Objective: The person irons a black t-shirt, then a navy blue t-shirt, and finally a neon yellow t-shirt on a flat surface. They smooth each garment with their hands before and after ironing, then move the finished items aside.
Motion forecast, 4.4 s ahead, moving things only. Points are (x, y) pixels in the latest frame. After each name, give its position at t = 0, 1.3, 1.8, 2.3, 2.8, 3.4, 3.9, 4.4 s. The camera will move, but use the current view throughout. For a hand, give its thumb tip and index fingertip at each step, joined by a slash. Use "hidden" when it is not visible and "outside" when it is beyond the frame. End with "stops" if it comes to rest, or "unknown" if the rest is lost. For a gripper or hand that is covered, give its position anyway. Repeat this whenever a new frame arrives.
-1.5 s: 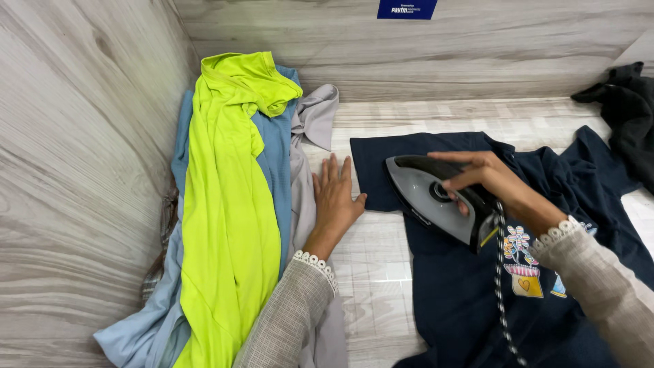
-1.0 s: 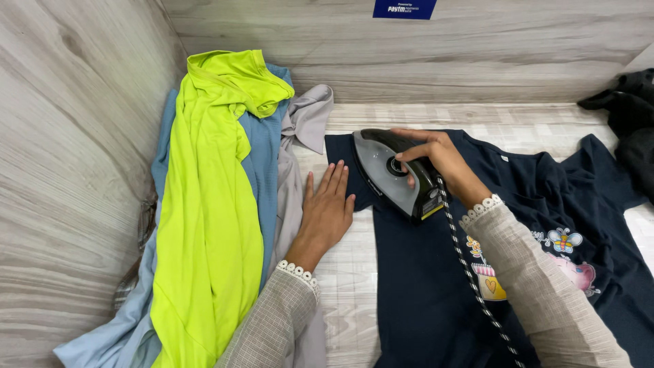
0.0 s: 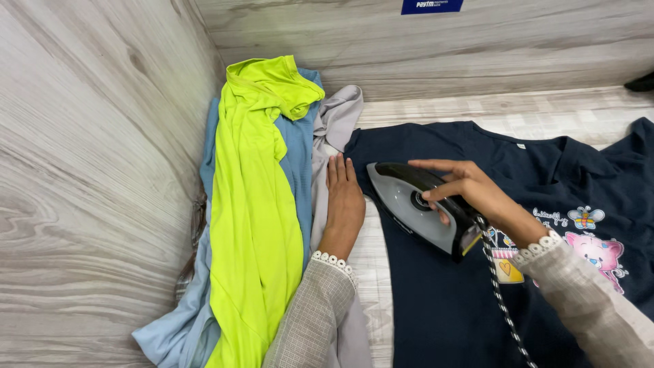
grey and black electric iron: (424, 206) (466, 167) (500, 206) (435, 231) (523, 280) (531, 263) (434, 188) (474, 172)
left hand: (352, 187)/(347, 158) (403, 197)/(398, 169) (387, 174)/(385, 159) (372, 166)/(378, 158) (429, 167)/(424, 150) (426, 141)/(417, 121) (395, 161)/(386, 144) (412, 175)/(402, 152)
right hand: (430, 195)/(412, 163) (471, 152)/(462, 127) (500, 201)/(493, 161) (441, 227)/(415, 192) (535, 285)/(505, 233) (541, 264)/(528, 217) (438, 179)/(435, 148) (480, 159)/(465, 133)

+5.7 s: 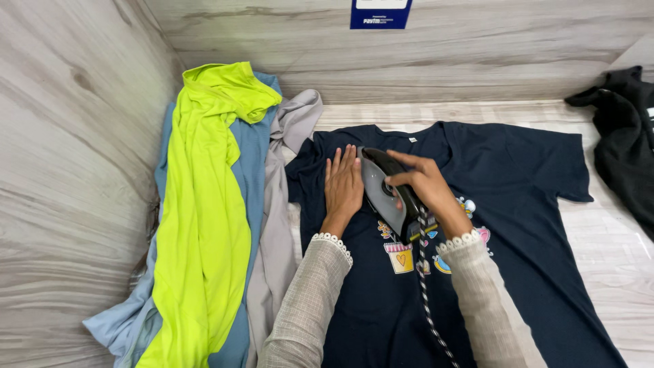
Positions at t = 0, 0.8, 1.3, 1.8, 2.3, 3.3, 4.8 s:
grey and black electric iron: (392, 194) (458, 245) (400, 164) (424, 163) (471, 227) (509, 162) (504, 162)
left hand: (357, 161)/(352, 147) (390, 192)/(372, 170) (377, 208)/(359, 183) (374, 213)/(358, 188) (418, 180)/(397, 159) (431, 179)/(428, 157) (425, 168)/(420, 144)
right hand: (391, 183)/(386, 154) (460, 246)/(454, 203) (398, 155)/(393, 130) (425, 146)/(421, 126) (472, 214)/(467, 188) (510, 138)/(510, 124) (507, 141)/(509, 126)

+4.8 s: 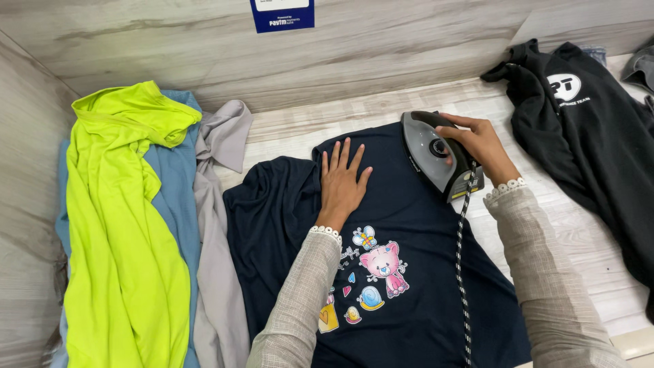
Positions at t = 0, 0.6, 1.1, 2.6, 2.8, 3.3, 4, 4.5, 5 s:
grey and black electric iron: (439, 153) (439, 194) (414, 217) (457, 220) (531, 242) (584, 216) stops
navy t-shirt with cartoon print: (373, 256) (373, 256) (373, 256) (373, 256) (373, 256) (394, 276) (370, 262) (329, 263) (338, 297)
left hand: (371, 168)/(362, 145) (352, 159)/(341, 139) (346, 162)/(340, 142) (391, 203)/(376, 175) (393, 205)/(377, 176) (441, 239)/(430, 205) (300, 193)/(283, 165) (321, 192)/(309, 168) (327, 200)/(302, 178)
right hand: (439, 132)/(440, 117) (431, 181)/(433, 156) (414, 208)/(406, 183) (474, 204)/(478, 182) (552, 224)/(556, 203) (530, 186)/(538, 156) (405, 162)/(406, 142) (320, 194)/(321, 166) (328, 218)/(324, 192)

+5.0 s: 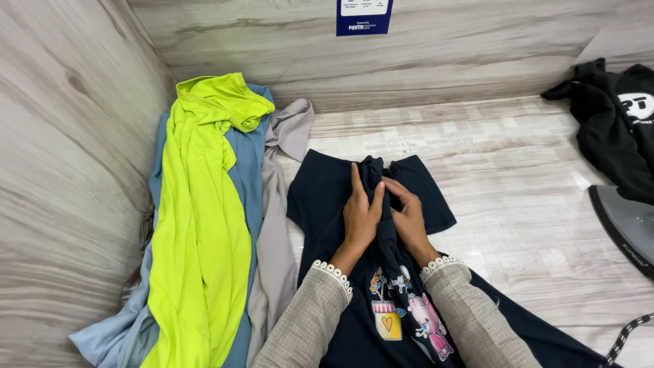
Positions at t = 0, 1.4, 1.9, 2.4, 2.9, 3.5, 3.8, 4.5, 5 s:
navy t-shirt with cartoon print: (388, 271) (438, 174) outside (637, 116) stops
neon yellow t-shirt: (199, 220) (199, 220) (199, 220) (199, 220) (188, 223) (349, 185) (380, 183) (374, 168) (355, 206)
left hand: (382, 184)/(358, 163) (251, 76)/(262, 72) outside (495, 167)/(495, 137) (224, 227)/(203, 226) (460, 178)/(452, 158) (365, 193)/(354, 153) (347, 176)/(347, 167) (314, 158)/(305, 136)
right hand: (380, 202)/(378, 178) (544, 204)/(528, 167) outside (504, 241)/(485, 198) (381, 211)/(372, 188) (454, 180)/(436, 178) (481, 168)/(456, 162) (436, 179)/(468, 144) (398, 233)/(393, 230)

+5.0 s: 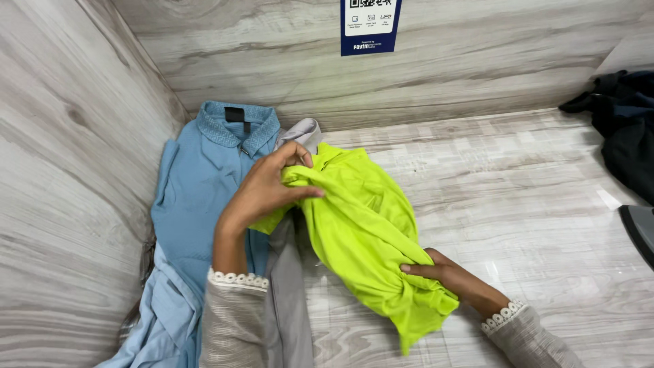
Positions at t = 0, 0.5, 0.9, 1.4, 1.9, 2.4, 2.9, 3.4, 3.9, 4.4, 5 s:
neon yellow t-shirt: (363, 235) (474, 187) outside (451, 240) (433, 243) (466, 236) (463, 230) (471, 263) (464, 276) (462, 283) (479, 279)
left hand: (318, 190)/(308, 168) (392, 143)/(395, 137) (500, 3)/(512, 3) (357, 140)/(371, 132) (348, 224)/(355, 205) (379, 233)/(385, 208) (392, 262)/(387, 228) (406, 312)/(386, 271) (410, 207)/(396, 181) (358, 219)/(350, 197) (382, 234)/(384, 216)
right hand: (409, 266)/(404, 261) outside/(641, 189) outside (425, 310)/(412, 268) (438, 266)/(448, 229) (519, 228)/(525, 196) (509, 224)/(514, 194) (523, 286)/(515, 237) (498, 221)/(504, 187) (548, 210)/(554, 183) (624, 189)/(622, 183)

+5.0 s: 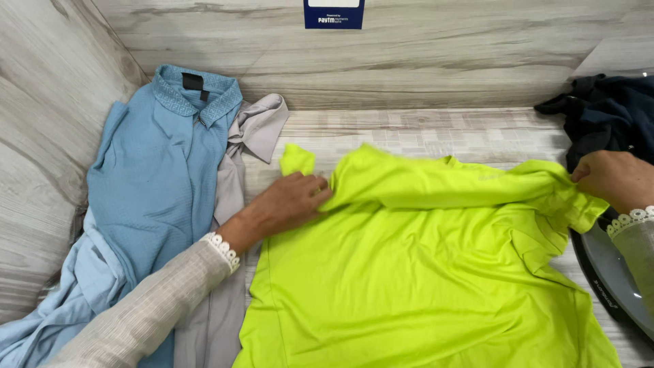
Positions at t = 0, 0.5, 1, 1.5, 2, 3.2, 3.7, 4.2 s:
grey and black electric iron: (618, 271) (618, 271) (618, 271) (618, 271) (618, 271) (618, 271) (631, 316) (248, 281)
neon yellow t-shirt: (419, 261) (411, 269) (397, 205) (397, 229) stops
left hand: (317, 207)/(321, 187) (315, 232)/(313, 206) (300, 75)/(291, 45) (323, 159)/(311, 135) (332, 197)/(317, 167) (343, 222)/(340, 185) (284, 200)/(282, 188) (253, 278)/(250, 194)
right hand: (580, 183)/(580, 177) (470, 181)/(476, 163) (505, 110)/(530, 84) (472, 177)/(493, 153) (478, 220)/(499, 187) (520, 232)/(549, 196) (616, 279)/outside (316, 246)/(325, 215)

